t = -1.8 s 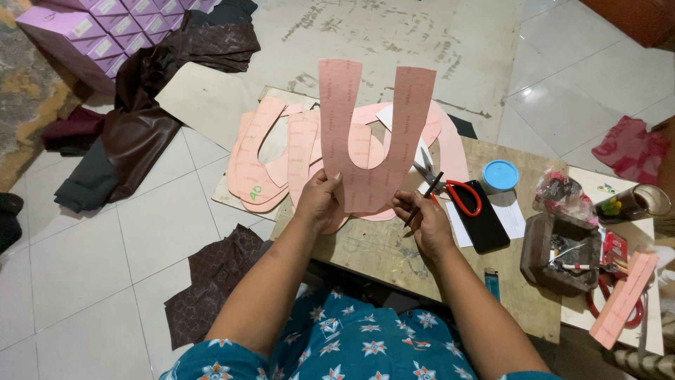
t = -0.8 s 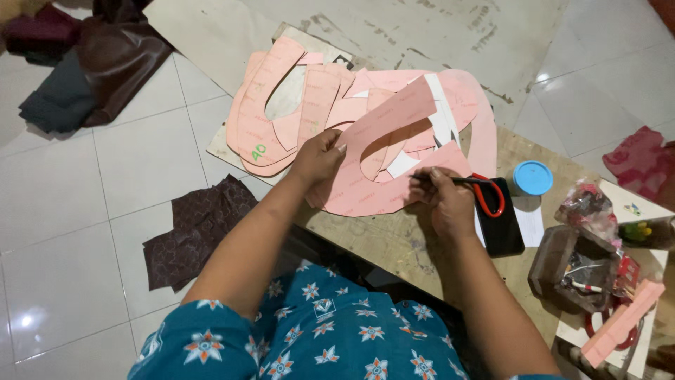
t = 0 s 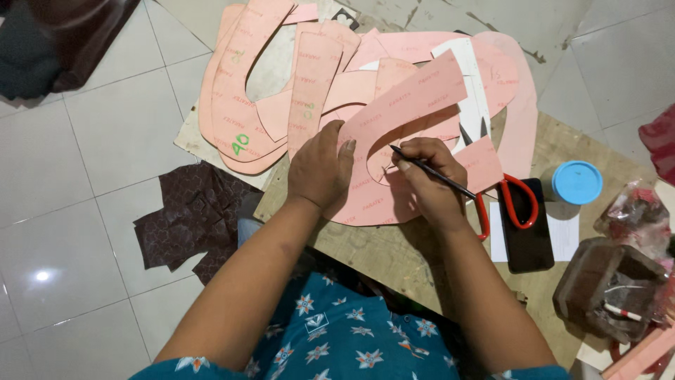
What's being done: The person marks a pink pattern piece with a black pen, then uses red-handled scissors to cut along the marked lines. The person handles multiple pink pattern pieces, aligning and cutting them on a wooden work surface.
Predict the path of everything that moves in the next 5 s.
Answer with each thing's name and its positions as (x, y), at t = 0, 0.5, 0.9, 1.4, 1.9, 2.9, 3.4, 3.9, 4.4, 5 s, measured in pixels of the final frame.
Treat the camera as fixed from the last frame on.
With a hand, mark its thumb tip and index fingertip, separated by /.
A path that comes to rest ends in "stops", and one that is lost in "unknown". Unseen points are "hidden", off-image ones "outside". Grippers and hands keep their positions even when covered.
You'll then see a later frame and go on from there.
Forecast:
black pen: (433, 173) (421, 166) (420, 165) (418, 165) stops
right hand: (403, 163)/(406, 151) (393, 161)/(391, 153) (391, 159)/(388, 152) (390, 160)/(388, 153) (389, 159)/(386, 153) (387, 160)/(385, 154) (388, 160)/(386, 154) (388, 162)/(386, 156) (386, 164)/(384, 159) (387, 169)/(385, 162)

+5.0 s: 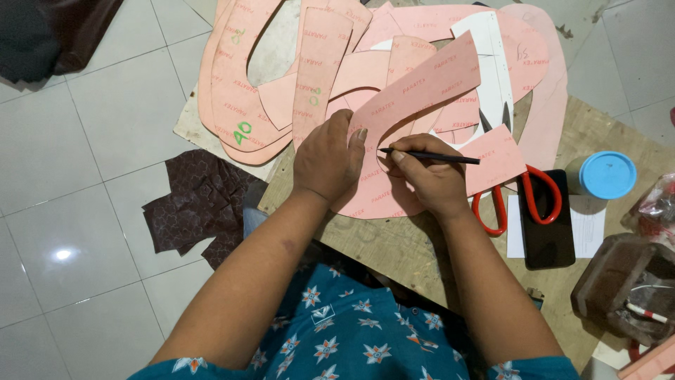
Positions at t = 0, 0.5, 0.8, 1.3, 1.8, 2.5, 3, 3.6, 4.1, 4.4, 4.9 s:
pink U-shaped pattern piece: (372, 183) (374, 183) (374, 184) (374, 184) (374, 184) (375, 185) (374, 185) (376, 181) (389, 146) (397, 145) (388, 146)
black pen: (429, 156) (430, 156) (430, 158) (430, 159) (431, 158) (431, 159) (431, 158) (478, 170) (463, 196) (450, 201) (442, 188)
left hand: (362, 132)/(349, 118) (364, 133)/(351, 118) (364, 134)/(351, 120) (364, 135)/(351, 119) (364, 135)/(350, 117) (365, 136)/(352, 120) (364, 136)/(351, 121) (361, 129)/(350, 116) (346, 111)/(343, 98) (347, 123)/(344, 109) (345, 121)/(342, 109)
right hand: (399, 156)/(397, 148) (399, 156)/(397, 149) (399, 157)/(397, 151) (399, 159)/(398, 153) (399, 160)/(397, 153) (400, 161)/(399, 154) (401, 158)/(398, 150) (456, 162)/(449, 152) (448, 195)/(436, 209) (436, 197)/(435, 181) (441, 157)/(433, 161)

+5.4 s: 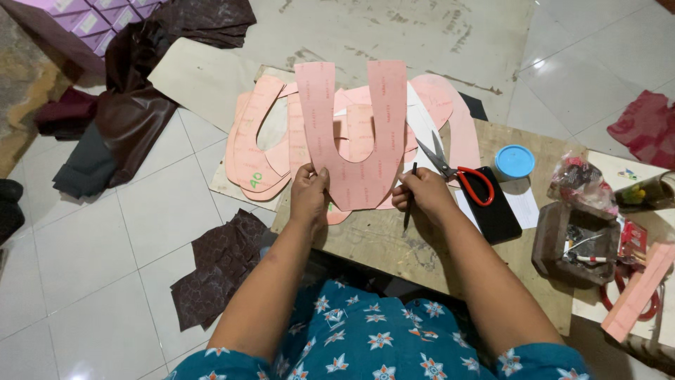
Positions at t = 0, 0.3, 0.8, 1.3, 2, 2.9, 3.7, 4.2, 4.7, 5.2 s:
pink U-shaped pattern piece: (358, 177) (357, 178) (358, 179) (356, 179) (353, 183) (338, 150) (294, 139) (298, 147) (328, 146) (344, 159)
black pen: (409, 196) (408, 196) (409, 197) (408, 197) (409, 185) (397, 228) (394, 224) stops
red-handled scissors: (450, 173) (450, 173) (450, 173) (450, 173) (450, 173) (450, 173) (445, 178) (425, 185) (405, 208) (404, 214)
left hand: (326, 165)/(324, 160) (326, 165)/(323, 160) (327, 165)/(323, 159) (325, 165)/(323, 159) (316, 162)/(320, 156) (350, 172)/(359, 167) (311, 168)/(310, 161) (313, 177)/(315, 174) (326, 183)/(336, 184) (342, 195)/(341, 204)
right hand: (400, 170)/(400, 177) (401, 174)/(400, 180) (402, 177)/(402, 181) (402, 183)/(402, 179) (401, 183)/(403, 176) (387, 188)/(385, 183) (458, 192)/(465, 177) (441, 196)/(439, 182) (405, 240)/(411, 212) (407, 237)/(407, 212)

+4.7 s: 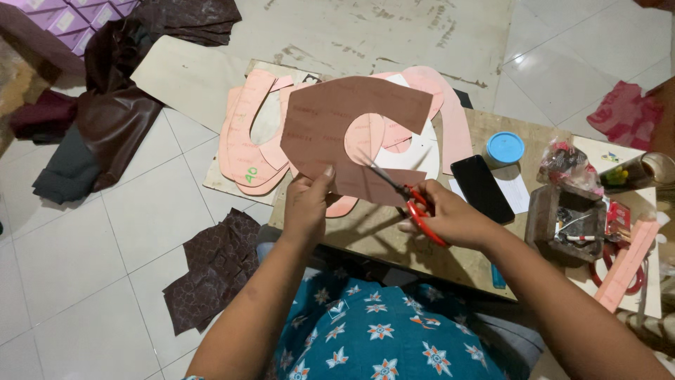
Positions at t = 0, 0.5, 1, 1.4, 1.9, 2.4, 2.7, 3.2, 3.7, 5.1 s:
pink U-shaped pattern piece: (329, 134) (346, 147) (359, 147) (359, 131) (343, 129) (346, 127) (344, 128) (336, 126) stops
red-handled scissors: (407, 194) (408, 200) (410, 206) (412, 192) (412, 195) (372, 168) (370, 169) (367, 167) stops
left hand: (328, 171)/(338, 172) (344, 183)/(344, 192) (352, 183)/(358, 184) (357, 180)/(360, 167) (335, 165)/(333, 147) (340, 170)/(341, 155) (340, 173)/(340, 160) (338, 172)/(341, 163) (338, 172)/(342, 167) (344, 175)/(346, 166)
right hand: (408, 226)/(412, 200) (410, 223)/(408, 199) (416, 228)/(406, 217) (416, 221)/(415, 203) (429, 203)/(415, 212) (406, 210)/(395, 212) (406, 204)/(394, 208) (407, 203)/(396, 206) (410, 203)/(399, 206) (412, 208)/(402, 211)

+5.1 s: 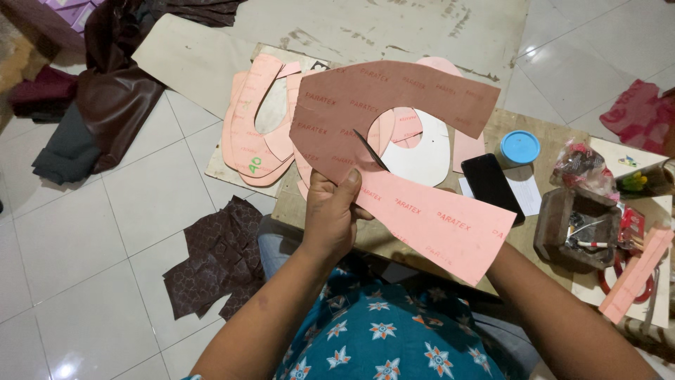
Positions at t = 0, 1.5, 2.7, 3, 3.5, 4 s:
pink U-shaped pattern piece: (348, 122) (293, 140) (281, 158) (283, 150) (293, 152) (294, 153)
red-handled scissors: (378, 158) (336, 161) (317, 167) (323, 166) (335, 170) (334, 168)
left hand: (353, 172)/(355, 161) (307, 180)/(305, 169) (303, 189)/(300, 173) (300, 188)/(291, 171) (308, 192)/(301, 175) (310, 191)/(308, 174)
right hand: (419, 206)/(408, 209) (386, 187)/(377, 192) (370, 201)/(367, 204) (379, 186)/(365, 188) (397, 192)/(387, 195) (389, 187)/(384, 193)

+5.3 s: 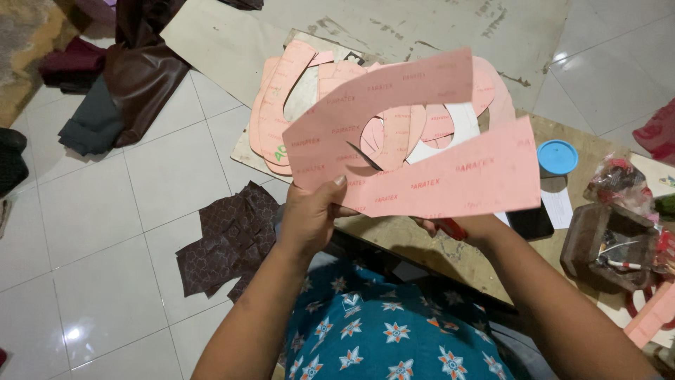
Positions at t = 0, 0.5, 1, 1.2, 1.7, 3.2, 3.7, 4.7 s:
pink U-shaped pattern piece: (340, 147) (340, 151) (338, 152) (338, 154) (345, 160) (344, 157) (352, 161) (364, 167)
red-handled scissors: (372, 164) (379, 171) (377, 171) (377, 172) (383, 174) (382, 171) (386, 175) (398, 185)
left hand: (340, 179)/(343, 161) (342, 183)/(348, 168) (341, 183)/(343, 168) (342, 183)/(345, 169) (350, 191)/(354, 174) (351, 187)/(352, 171) (355, 192)/(358, 176) (343, 188)/(341, 163)
right hand: (417, 202)/(417, 209) (411, 195)/(412, 206) (407, 199)/(423, 216) (410, 204)/(404, 214) (405, 203)/(415, 210) (410, 207)/(399, 209) (403, 204)/(406, 212) (441, 197)/(433, 200)

